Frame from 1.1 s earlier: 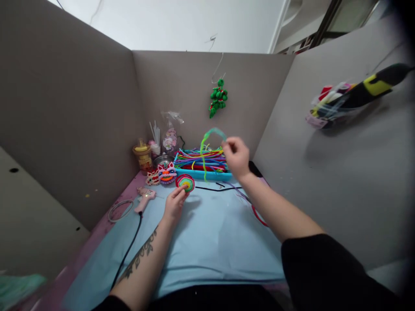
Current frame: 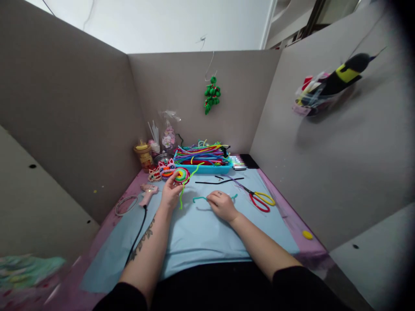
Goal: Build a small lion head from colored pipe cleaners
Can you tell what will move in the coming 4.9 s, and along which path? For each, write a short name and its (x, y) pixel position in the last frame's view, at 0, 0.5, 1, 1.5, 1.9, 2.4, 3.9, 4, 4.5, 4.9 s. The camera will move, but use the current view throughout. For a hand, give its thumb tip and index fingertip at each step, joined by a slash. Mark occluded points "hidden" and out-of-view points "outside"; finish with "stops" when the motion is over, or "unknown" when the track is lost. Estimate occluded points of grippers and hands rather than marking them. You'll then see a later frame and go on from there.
red pipe cleaner frame with rainbow spiral: (182, 176) (187, 178) (184, 179) (186, 181) (192, 180) (180, 180) hidden (166, 178) (166, 177) (171, 175)
teal pipe cleaner: (213, 200) (208, 189) (208, 180) (213, 191) (222, 196) (207, 187) (199, 182) (199, 184) (196, 189) (203, 181)
lime green pipe cleaner: (187, 180) (196, 188) (206, 175) (211, 178) stops
left hand: (185, 186)/(179, 172) (186, 188)/(182, 176) (186, 182)/(187, 179) (189, 184)/(190, 187) (194, 188)/(196, 190) (182, 182)/(183, 186) unknown
right hand: (209, 202)/(205, 202) (208, 189)/(204, 190) (207, 181)/(205, 182) (202, 187)/(200, 182) (200, 185)/(198, 185) (208, 190)/(208, 185) (223, 186)/(223, 187) (221, 189)/(221, 189) (220, 192)/(221, 193) (231, 181)/(231, 182)

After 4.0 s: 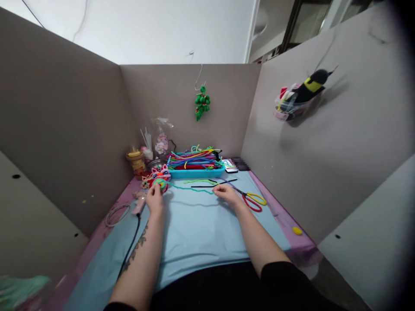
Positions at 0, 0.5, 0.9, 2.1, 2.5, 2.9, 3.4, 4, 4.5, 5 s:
teal pipe cleaner: (193, 189) (191, 193) (197, 186) (200, 184) (195, 188) (193, 187) stops
left hand: (158, 184)/(160, 185) (157, 183)/(157, 184) (164, 183)/(163, 185) (167, 184)/(167, 186) (163, 187)/(164, 189) (161, 186)/(162, 189) stops
right hand: (214, 193)/(214, 193) (214, 196)/(215, 197) (224, 184)/(224, 185) (230, 182)/(229, 183) (225, 188)/(224, 187) (222, 198)/(223, 200) (223, 186)/(220, 178) (218, 189)/(216, 190) (220, 193)/(218, 196) (221, 190)/(219, 192)

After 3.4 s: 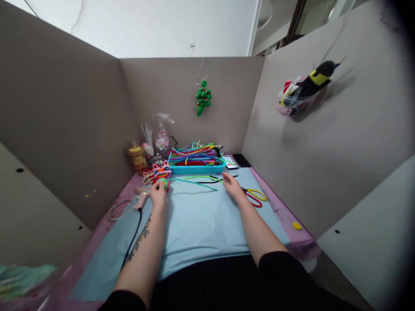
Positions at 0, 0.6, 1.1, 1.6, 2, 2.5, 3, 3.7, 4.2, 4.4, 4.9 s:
red pipe cleaner frame with rainbow spiral: (163, 184) (161, 182) (158, 179) (159, 178) (159, 178) (159, 178) (165, 177) (181, 180) (183, 180) (186, 182) (192, 184)
teal pipe cleaner: (194, 182) (193, 182) (193, 186) (193, 184) (193, 185) (194, 182) (199, 181) (217, 197) (221, 202) (226, 206) (227, 206)
left hand: (163, 180)/(164, 183) (161, 181)/(162, 183) (159, 181)/(161, 183) (161, 181)/(162, 183) (161, 181)/(162, 182) (160, 181)/(161, 182) (168, 181)/(169, 184) (184, 184)/(186, 187) (184, 184)/(183, 183) (186, 186)/(179, 178) (191, 189)/(185, 179)
right hand: (223, 181)/(221, 174) (219, 184)/(216, 186) (220, 188)/(219, 191) (221, 185)/(219, 188) (222, 184)/(219, 181) (223, 182)/(223, 182) (231, 178)/(230, 178) (191, 189)/(190, 183) (198, 184)/(196, 185) (203, 184)/(202, 185) (196, 191)/(196, 192)

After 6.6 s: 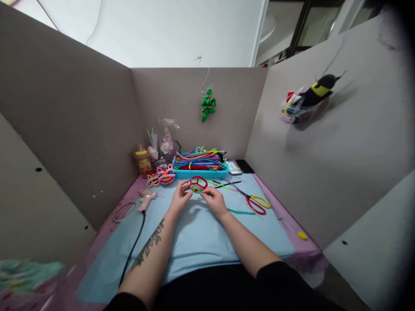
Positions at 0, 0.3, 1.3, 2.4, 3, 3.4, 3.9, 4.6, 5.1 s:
left hand: (193, 192)/(190, 182) (194, 192)/(192, 184) (188, 189)/(185, 185) (198, 195)/(198, 194) stops

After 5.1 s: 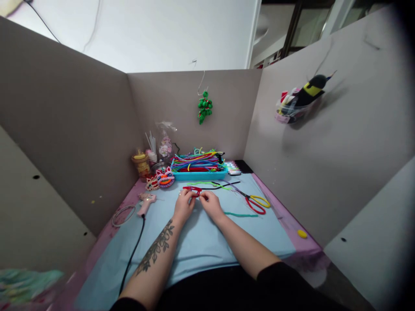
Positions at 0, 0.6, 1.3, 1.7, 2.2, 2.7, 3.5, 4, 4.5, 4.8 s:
teal pipe cleaner: (228, 213) (229, 214) (229, 214) (230, 217) (231, 219) (235, 220) stops
left hand: (194, 198)/(198, 196) (196, 198)/(197, 197) (196, 198)/(200, 197) (195, 198)/(198, 198) (195, 197)/(197, 198) (197, 199)/(199, 198) (196, 197)/(196, 196) (197, 198)/(197, 196) (197, 200)/(200, 193) (194, 197)/(193, 187)

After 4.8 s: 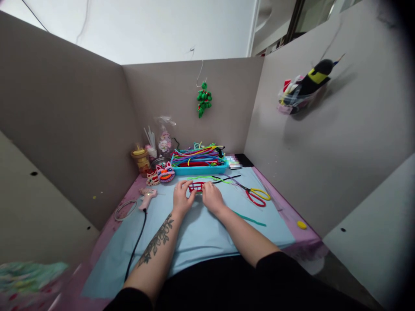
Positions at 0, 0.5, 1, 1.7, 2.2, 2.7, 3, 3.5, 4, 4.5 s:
teal pipe cleaner: (237, 214) (233, 210) (221, 181) (226, 184) (225, 184) (225, 184) (225, 181) stops
left hand: (195, 191)/(193, 181) (198, 193)/(195, 185) (191, 187)/(187, 178) (194, 192)/(191, 184) (197, 194)/(193, 183) (199, 194)/(194, 183) (199, 194)/(194, 183) (199, 195)/(194, 182) (197, 192)/(197, 187) (196, 190)/(196, 189)

